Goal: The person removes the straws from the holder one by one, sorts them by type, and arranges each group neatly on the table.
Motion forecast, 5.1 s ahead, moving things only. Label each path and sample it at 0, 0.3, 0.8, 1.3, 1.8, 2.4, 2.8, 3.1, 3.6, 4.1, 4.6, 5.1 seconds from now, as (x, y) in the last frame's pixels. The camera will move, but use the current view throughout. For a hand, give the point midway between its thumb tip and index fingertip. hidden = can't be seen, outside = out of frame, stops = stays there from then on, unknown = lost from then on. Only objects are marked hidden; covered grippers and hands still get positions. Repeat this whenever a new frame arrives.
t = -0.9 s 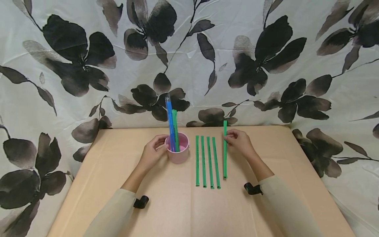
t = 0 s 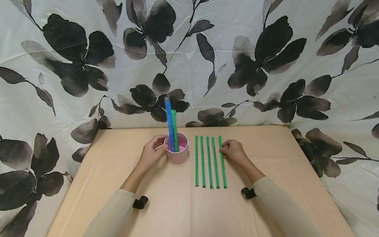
green wrapped straw: hidden hidden hidden hidden hidden hidden (172, 133) (175, 130) (182, 121) (195, 107) (216, 116) (229, 127)
right hand: (220, 149) (220, 151) (220, 150) (211, 138) (187, 128) (172, 125) (172, 124) (175, 121) (183, 108) (199, 93) (221, 103) (229, 113)

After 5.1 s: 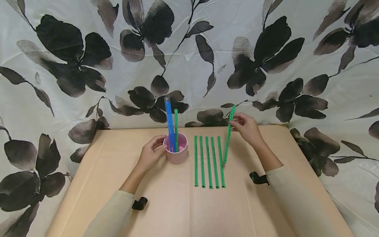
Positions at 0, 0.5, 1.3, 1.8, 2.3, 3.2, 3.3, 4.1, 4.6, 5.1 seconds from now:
green wrapped straw: (229, 134) (229, 151) (228, 164) (229, 164) (228, 164) (219, 174) stops
green wrapped straw: (176, 130) (176, 130) (176, 130) (176, 130) (176, 130) (176, 130) (176, 130) (175, 132) (179, 129) (188, 120)
right hand: (230, 119) (228, 136) (226, 148) (226, 149) (226, 149) (196, 130) (190, 128) (173, 124) (176, 121) (186, 106)

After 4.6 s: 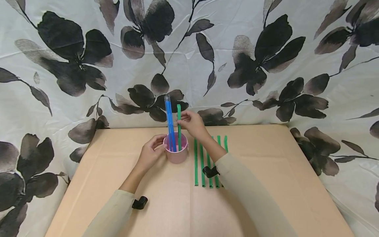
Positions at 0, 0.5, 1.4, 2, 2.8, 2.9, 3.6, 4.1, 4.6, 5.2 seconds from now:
green wrapped straw: (179, 127) (189, 117) (230, 128) (238, 147) (231, 165) (230, 166) (223, 178) (220, 160) stops
right hand: (176, 119) (187, 104) (233, 114) (239, 131) (232, 149) (231, 150) (231, 159) (225, 148) (191, 129) (167, 121)

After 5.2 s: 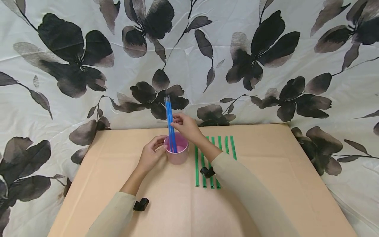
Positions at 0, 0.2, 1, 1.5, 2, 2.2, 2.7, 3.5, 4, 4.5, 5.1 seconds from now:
blue wrapped straw: (172, 126) (173, 124) (189, 128) (203, 116) (240, 135) (249, 138) (250, 145) (247, 158) (243, 168) (239, 175) (238, 172)
right hand: (170, 120) (171, 119) (183, 107) (202, 97) (228, 106) (235, 112) (242, 126) (239, 141) (239, 146) (240, 149) (239, 150)

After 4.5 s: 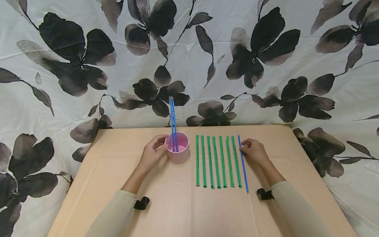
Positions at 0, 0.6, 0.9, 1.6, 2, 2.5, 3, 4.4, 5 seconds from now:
blue wrapped straw: (243, 163) (243, 161) (243, 160) (220, 170) stops
blue wrapped straw: (175, 125) (175, 125) (175, 125) (175, 125) (175, 125) (175, 125) (176, 124) (224, 98) (243, 125)
right hand: (241, 147) (240, 148) (240, 148) (230, 134) (203, 126) (178, 120) (172, 118) (224, 87) (242, 111)

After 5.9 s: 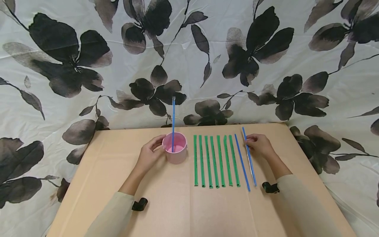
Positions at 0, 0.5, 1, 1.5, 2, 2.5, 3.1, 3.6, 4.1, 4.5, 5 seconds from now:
blue wrapped straw: (249, 157) (248, 160) (242, 153) (235, 153) stops
blue wrapped straw: (174, 124) (174, 124) (174, 124) (174, 124) (174, 124) (174, 124) (172, 124) (174, 123) (185, 110) (202, 100) (229, 109)
left hand: (164, 142) (164, 142) (163, 138) (163, 139) (162, 139) (162, 140) (161, 141) (162, 141) (164, 137) stops
right hand: (245, 140) (244, 146) (243, 145) (243, 138) (218, 127) (187, 122) (171, 117) (171, 114) (185, 96) (205, 85) (232, 96)

